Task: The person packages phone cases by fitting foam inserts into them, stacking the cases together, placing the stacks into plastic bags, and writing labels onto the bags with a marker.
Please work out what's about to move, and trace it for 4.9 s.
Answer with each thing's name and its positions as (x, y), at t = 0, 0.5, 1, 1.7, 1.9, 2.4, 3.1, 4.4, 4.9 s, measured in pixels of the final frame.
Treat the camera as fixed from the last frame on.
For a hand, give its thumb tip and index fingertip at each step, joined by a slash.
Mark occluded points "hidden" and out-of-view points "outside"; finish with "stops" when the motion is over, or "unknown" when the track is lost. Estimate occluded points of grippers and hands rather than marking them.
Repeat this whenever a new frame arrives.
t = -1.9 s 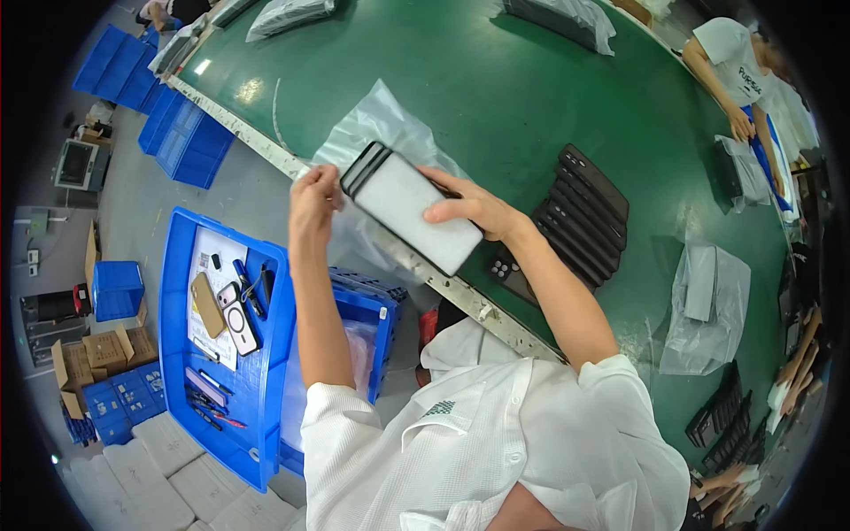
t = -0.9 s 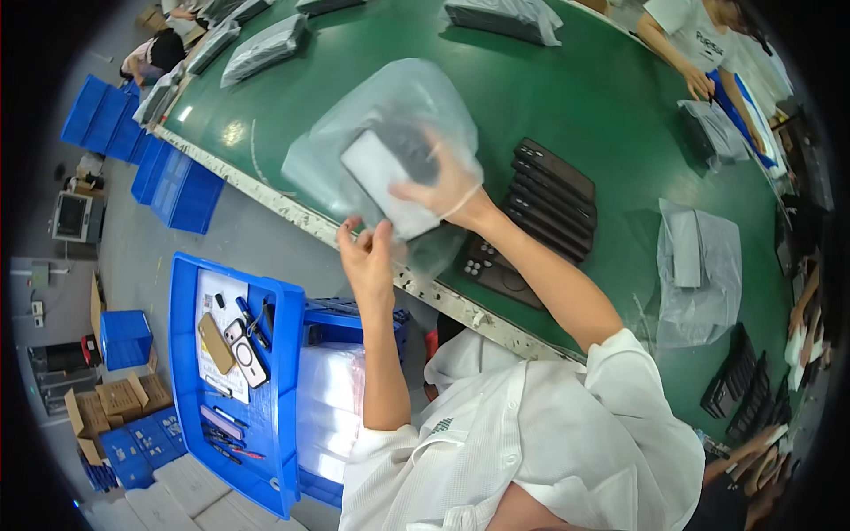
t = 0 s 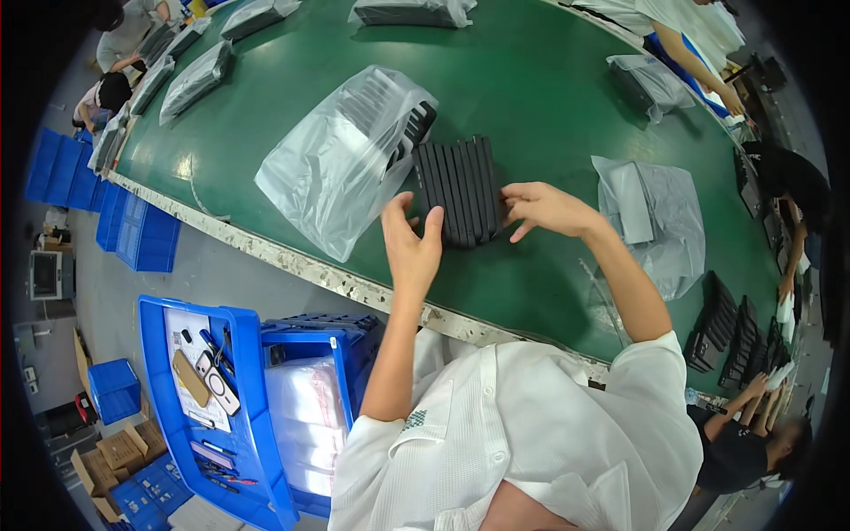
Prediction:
stack of black phone cases with foam inserts: (389, 119) (389, 119) (389, 119) (389, 119) (389, 119) (389, 119) (329, 101) (317, 142) (347, 81)
translucent plastic bag: (345, 159) (345, 159) (345, 159) (315, 145) (309, 143) (311, 158) (305, 150) (320, 199) (347, 178)
stack of black phone cases with foam inserts: (458, 192) (481, 196) (527, 207) (508, 249) (368, 201) (317, 206) (293, 178) (292, 234) (258, 170)
left hand: (436, 212)/(407, 193) (477, 215)/(449, 180) (543, 261)/(543, 227) (338, 182)/(336, 184) (303, 177)/(302, 174) (303, 243)/(287, 224) (306, 236)/(294, 227) (335, 302)/(316, 297) (253, 272)/(242, 275)
right hand: (505, 207)/(491, 203) (516, 189)/(468, 154) (524, 189)/(496, 144) (554, 276)/(527, 198) (401, 205)/(410, 135) (351, 241)/(367, 170) (376, 138)/(393, 98) (408, 170)/(424, 121) (468, 89)/(448, 92)

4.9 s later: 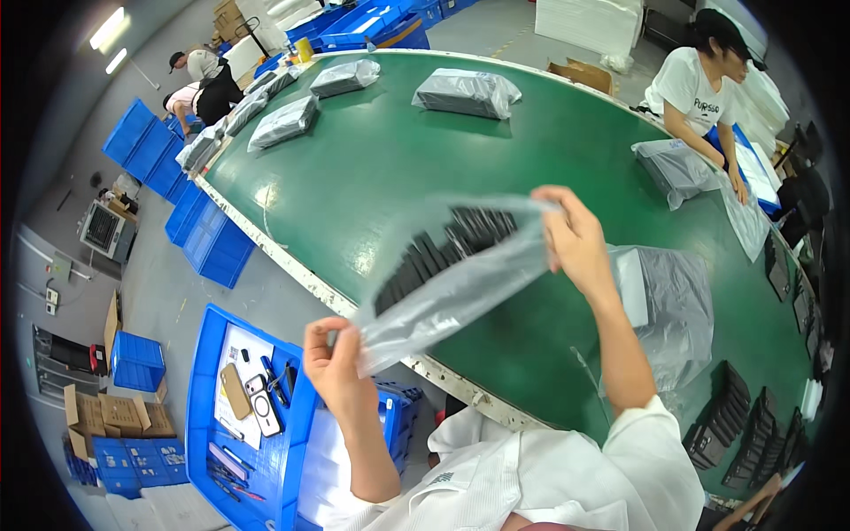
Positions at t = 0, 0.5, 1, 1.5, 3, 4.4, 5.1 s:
translucent plastic bag: (449, 276) (534, 259) (525, 291) (503, 280) (491, 282) (464, 262) (454, 250)
left hand: (349, 325)/(340, 324) (422, 279)/(415, 279) (464, 360)/(449, 349) (467, 363)/(465, 361) (394, 341)/(416, 316) (390, 277)/(379, 278) (390, 288)/(380, 276)
right hand: (547, 214)/(532, 214) (665, 253)/(655, 241) (566, 339)/(565, 326) (535, 371)/(532, 362) (585, 310)/(555, 303) (540, 231)/(543, 244) (513, 244)/(520, 245)

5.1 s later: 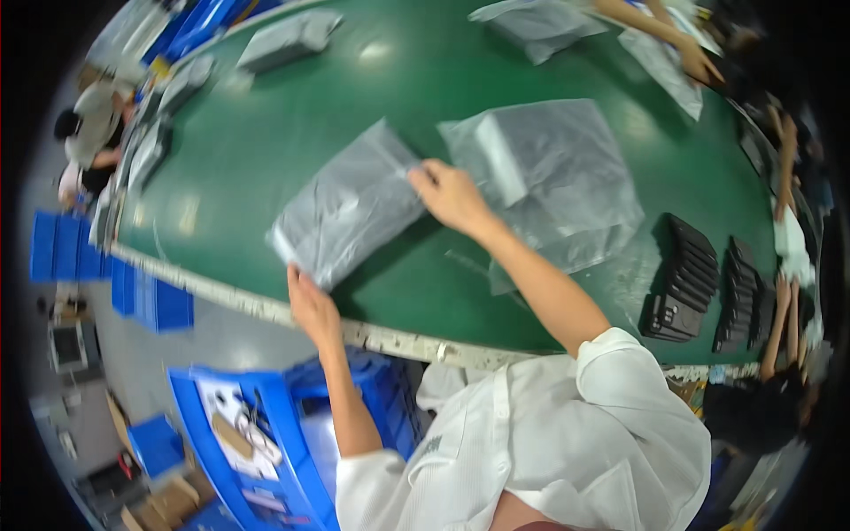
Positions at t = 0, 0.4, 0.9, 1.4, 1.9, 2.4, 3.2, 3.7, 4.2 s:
translucent plastic bag: (352, 206) (440, 176) (473, 156) (457, 160) (444, 183) (442, 188) (437, 187) (430, 176) (424, 167)
black marker pen: hidden hidden hidden hidden (524, 202) (487, 181) (495, 175) (503, 176) (603, 222)
left hand: (304, 276)/(292, 266) (420, 255)/(368, 229) (450, 228)/(408, 195) (429, 232)/(393, 204) (415, 266)/(380, 230) (410, 269)/(375, 229) (406, 267)/(372, 228) unknown
right hand: (412, 175)/(422, 171) (552, 140)/(544, 144) (710, 360)/(722, 366) (739, 372)/(727, 378) (512, 203)/(505, 195) (468, 188)/(474, 192) (478, 171)/(483, 175) (482, 179)/(489, 183) (589, 212)/(585, 205)

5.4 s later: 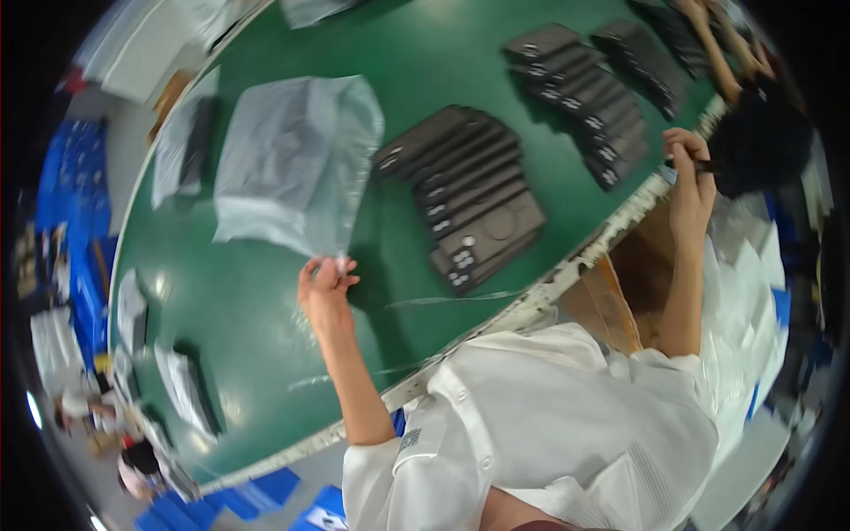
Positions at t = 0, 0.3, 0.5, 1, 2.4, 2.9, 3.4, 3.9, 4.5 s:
plastic bag filled with phone cases: (295, 162) (285, 184) (279, 182) (287, 188) (277, 214) (265, 209) (267, 206) (264, 200) (254, 222)
black marker pen: (693, 165) (356, 299) (326, 310) (376, 282) (375, 173) (330, 108) (309, 108) (294, 120) (264, 152)
left hand: (327, 260)/(320, 256) (318, 289)/(311, 281) (315, 294)/(308, 281) (306, 300)/(300, 289) (272, 317)/(275, 301) (229, 316)/(242, 299) (225, 295)/(227, 287) (252, 269)/(226, 266) (287, 259)/(237, 271)
right hand: (676, 144)/(667, 135) (365, 289)/(347, 288) (335, 306)/(324, 297) (392, 273)/(380, 272) (356, 171)/(330, 180) (301, 127)/(308, 139) (290, 127)/(316, 135) (285, 137)/(309, 131) (234, 167)/(247, 176)

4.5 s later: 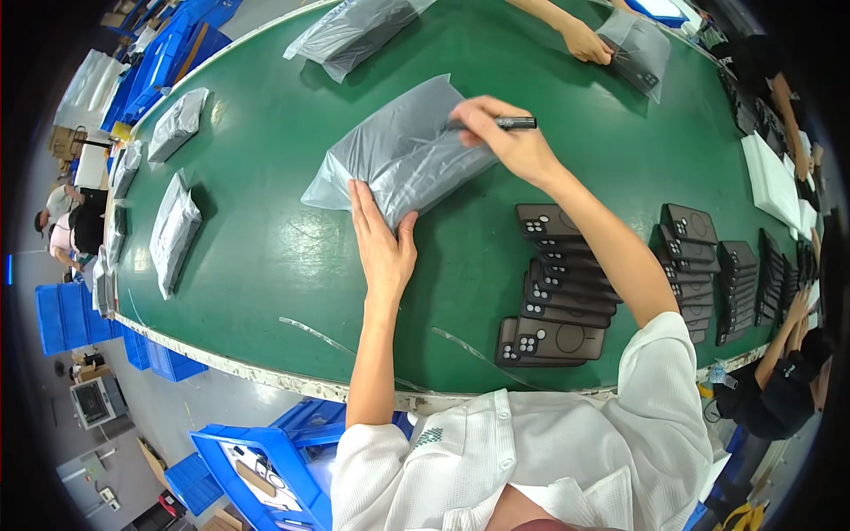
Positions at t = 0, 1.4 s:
plastic bag filled with phone cases: (401, 153) (396, 173)
black marker pen: (498, 123) (488, 168)
left hand: (411, 214)/(358, 183) (416, 227)/(357, 210)
right hand: (467, 107)/(456, 121) (461, 171)/(465, 169)

